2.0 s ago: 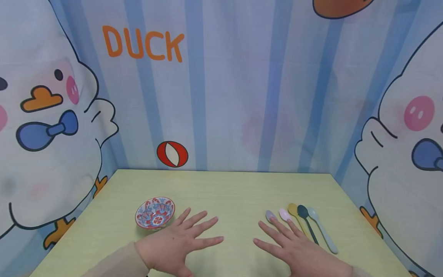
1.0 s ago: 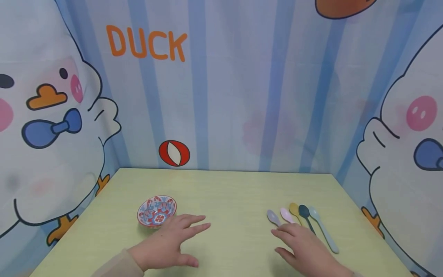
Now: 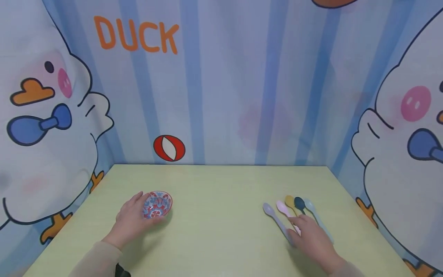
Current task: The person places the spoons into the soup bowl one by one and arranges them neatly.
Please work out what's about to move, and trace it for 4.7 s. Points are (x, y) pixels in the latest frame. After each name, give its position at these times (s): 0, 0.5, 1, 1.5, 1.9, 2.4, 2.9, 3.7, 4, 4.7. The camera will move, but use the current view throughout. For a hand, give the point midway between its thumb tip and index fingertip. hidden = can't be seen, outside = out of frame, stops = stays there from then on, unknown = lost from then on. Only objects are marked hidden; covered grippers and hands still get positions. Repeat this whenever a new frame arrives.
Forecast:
red and blue patterned bowl: (154, 206) (153, 207) (153, 206) (154, 205) (159, 206) (174, 208) (194, 212) (219, 217) (223, 218) hidden
lavender spoon: (278, 221) (278, 221) (276, 220) (276, 220) (276, 219) (274, 220) (274, 221) (271, 218) (274, 213) (276, 199)
left hand: (162, 200) (154, 203) (151, 205) (152, 205) (157, 205) (171, 206) (190, 209) (213, 212) (216, 213) unknown
right hand: (282, 218) (281, 217) (278, 225) (277, 225) (277, 223) (277, 223) (276, 224) (271, 218) (275, 210) (281, 195)

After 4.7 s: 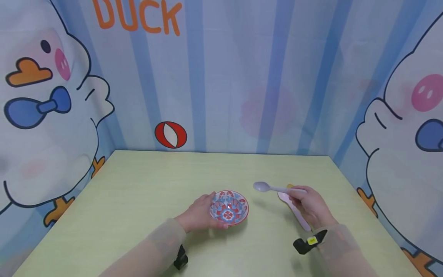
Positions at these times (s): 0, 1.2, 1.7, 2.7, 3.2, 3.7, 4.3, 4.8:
lavender spoon: (279, 189) (270, 187) (250, 189) (231, 197) stops
right hand: (283, 185) (276, 176) (257, 170) (231, 173) (229, 175) (232, 175) (248, 180) (270, 188)

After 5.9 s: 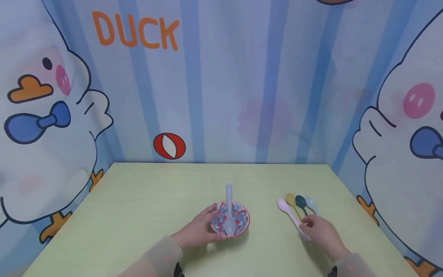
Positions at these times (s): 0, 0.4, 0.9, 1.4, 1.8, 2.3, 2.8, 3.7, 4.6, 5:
pink spoon: (293, 218) (293, 218) (291, 219) (289, 220) (287, 221) (284, 220) (282, 214) (283, 219) (276, 211) (273, 207)
right hand: (295, 217) (296, 225) (295, 228) (294, 230) (293, 231) (292, 226) (290, 213) (286, 198) (283, 190) (280, 185)

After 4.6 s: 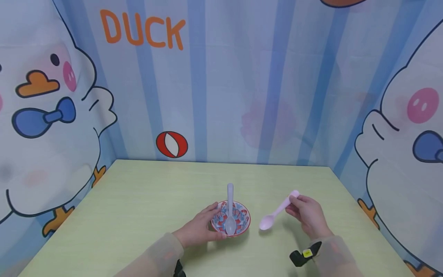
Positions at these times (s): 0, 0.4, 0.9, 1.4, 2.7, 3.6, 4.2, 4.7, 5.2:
pink spoon: (279, 210) (276, 206) (271, 197) (258, 197) (236, 208) (234, 210) stops
right hand: (284, 191) (282, 186) (277, 180) (264, 178) (240, 185) (235, 187) (234, 188) (236, 190) (245, 190)

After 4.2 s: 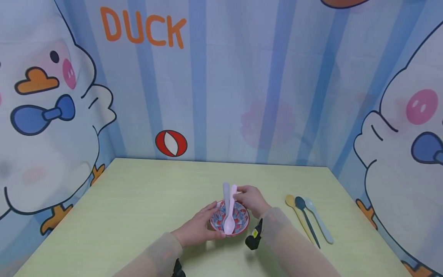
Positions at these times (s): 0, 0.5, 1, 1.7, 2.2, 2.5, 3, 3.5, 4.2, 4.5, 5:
right hand: (233, 188) (235, 189) (245, 190) (258, 197) (268, 202) (275, 205) (287, 208) (297, 213) (300, 222) (299, 225) (299, 226)

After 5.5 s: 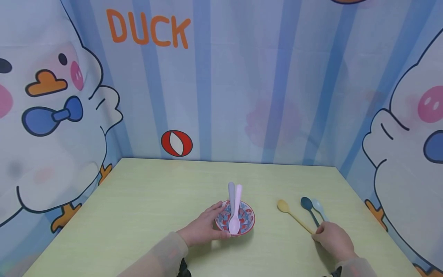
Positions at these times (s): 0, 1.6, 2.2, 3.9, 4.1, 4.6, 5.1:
yellow spoon: (298, 220) (299, 224) (299, 223) (297, 215) (297, 214) (301, 211) (305, 210)
right hand: (307, 230) (311, 232) (312, 229) (307, 213) (307, 210) (310, 203) (313, 198)

